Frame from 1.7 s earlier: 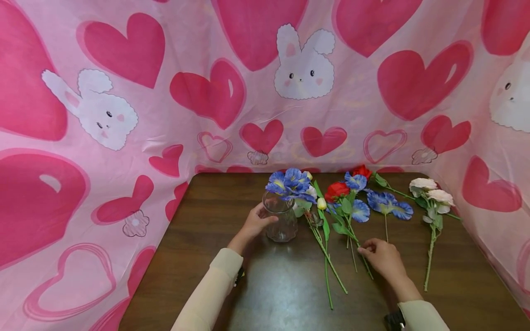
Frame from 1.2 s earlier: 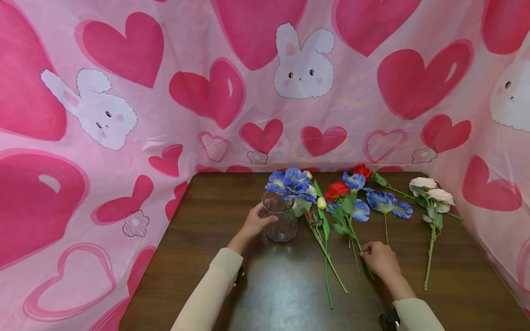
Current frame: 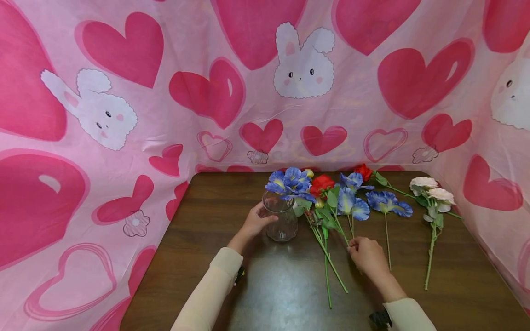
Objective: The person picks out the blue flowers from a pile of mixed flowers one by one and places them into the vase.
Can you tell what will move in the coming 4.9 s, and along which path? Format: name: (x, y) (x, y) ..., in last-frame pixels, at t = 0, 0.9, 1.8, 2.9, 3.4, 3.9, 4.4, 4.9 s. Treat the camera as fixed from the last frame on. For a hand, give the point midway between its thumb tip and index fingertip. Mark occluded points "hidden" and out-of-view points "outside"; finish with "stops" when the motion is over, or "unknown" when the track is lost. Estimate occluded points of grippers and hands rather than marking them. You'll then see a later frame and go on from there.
blue iris flower: (386, 209) (386, 209) (386, 209) (386, 209) (389, 210) (393, 211) (396, 195) (385, 176)
right hand: (352, 250) (341, 256) (369, 238) (390, 254) unknown

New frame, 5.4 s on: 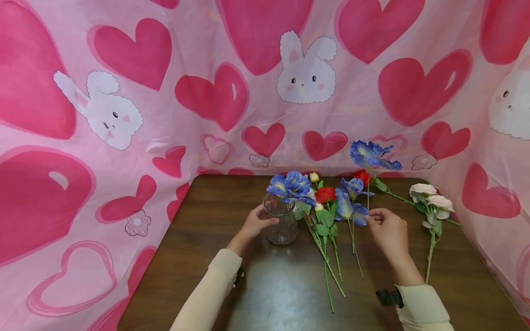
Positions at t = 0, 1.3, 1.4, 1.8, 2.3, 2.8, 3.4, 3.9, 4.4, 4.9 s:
blue iris flower: (369, 165) (286, 160) (277, 161) (262, 173) (256, 177) (247, 171) (234, 161) (244, 166) (252, 172) (255, 177)
left hand: (277, 212) (256, 188) (257, 187) (264, 186) (266, 188) (257, 181) (242, 165) (251, 173) (258, 183) (262, 188)
right hand: (371, 217) (304, 213) (299, 215) (285, 224) (281, 228) (284, 224) (289, 221) (285, 215) stops

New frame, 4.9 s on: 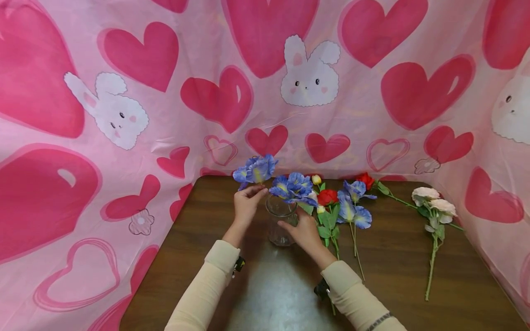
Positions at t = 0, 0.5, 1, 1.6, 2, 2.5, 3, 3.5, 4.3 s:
blue iris flower: (258, 177) (260, 178) (268, 180) (274, 183) stops
left hand: (265, 189) (266, 191) (271, 193) (273, 194) (271, 194) (270, 203) (275, 210) stops

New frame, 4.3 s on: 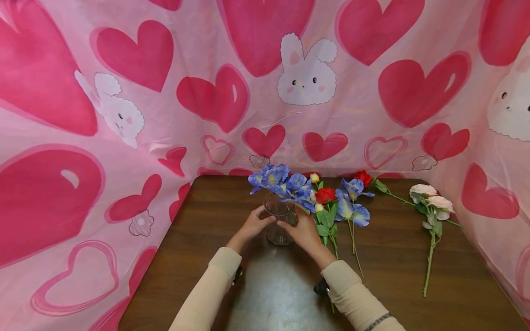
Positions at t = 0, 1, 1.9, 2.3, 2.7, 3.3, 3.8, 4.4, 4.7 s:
blue iris flower: (354, 191) (354, 191) (353, 191) (352, 191) (356, 190) (364, 178) (359, 158) (346, 141) (337, 135)
left hand: (276, 213) (276, 213) (276, 213) (276, 212) (276, 212) (276, 213) (276, 214) (273, 214) (265, 210)
right hand: (283, 213) (355, 221) (355, 238) (355, 239) (360, 235) (365, 224) (359, 211) (345, 201) (338, 200)

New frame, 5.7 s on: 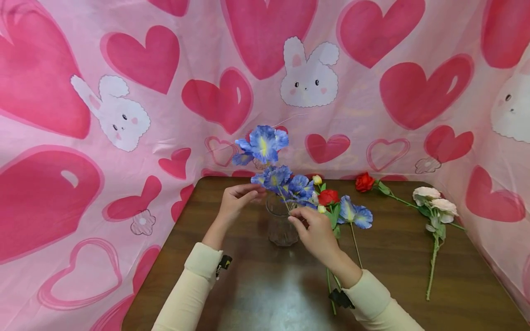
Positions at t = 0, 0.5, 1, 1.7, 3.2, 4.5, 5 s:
blue iris flower: (266, 157) (253, 172) (249, 176) (231, 168) (245, 178) (256, 184) (262, 184)
left hand: (258, 190) (260, 187) (259, 188) (241, 177) (253, 187) (266, 196) (269, 195)
right hand: (290, 219) (282, 228) (280, 230) (286, 229) (286, 214) stops

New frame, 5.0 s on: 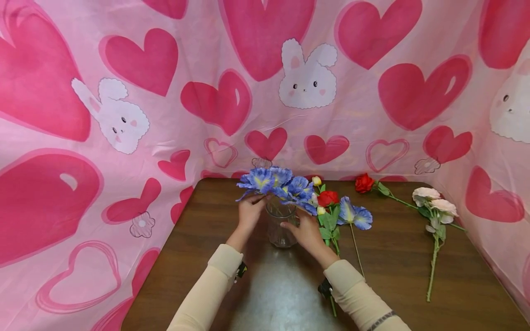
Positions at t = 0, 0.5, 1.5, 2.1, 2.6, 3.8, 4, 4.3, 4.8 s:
left hand: (269, 197) (270, 197) (265, 204) (270, 212) (275, 218) stops
right hand: (285, 215) (285, 215) (284, 215) (284, 214) (284, 214) (284, 215) (284, 215) (285, 214) (301, 219)

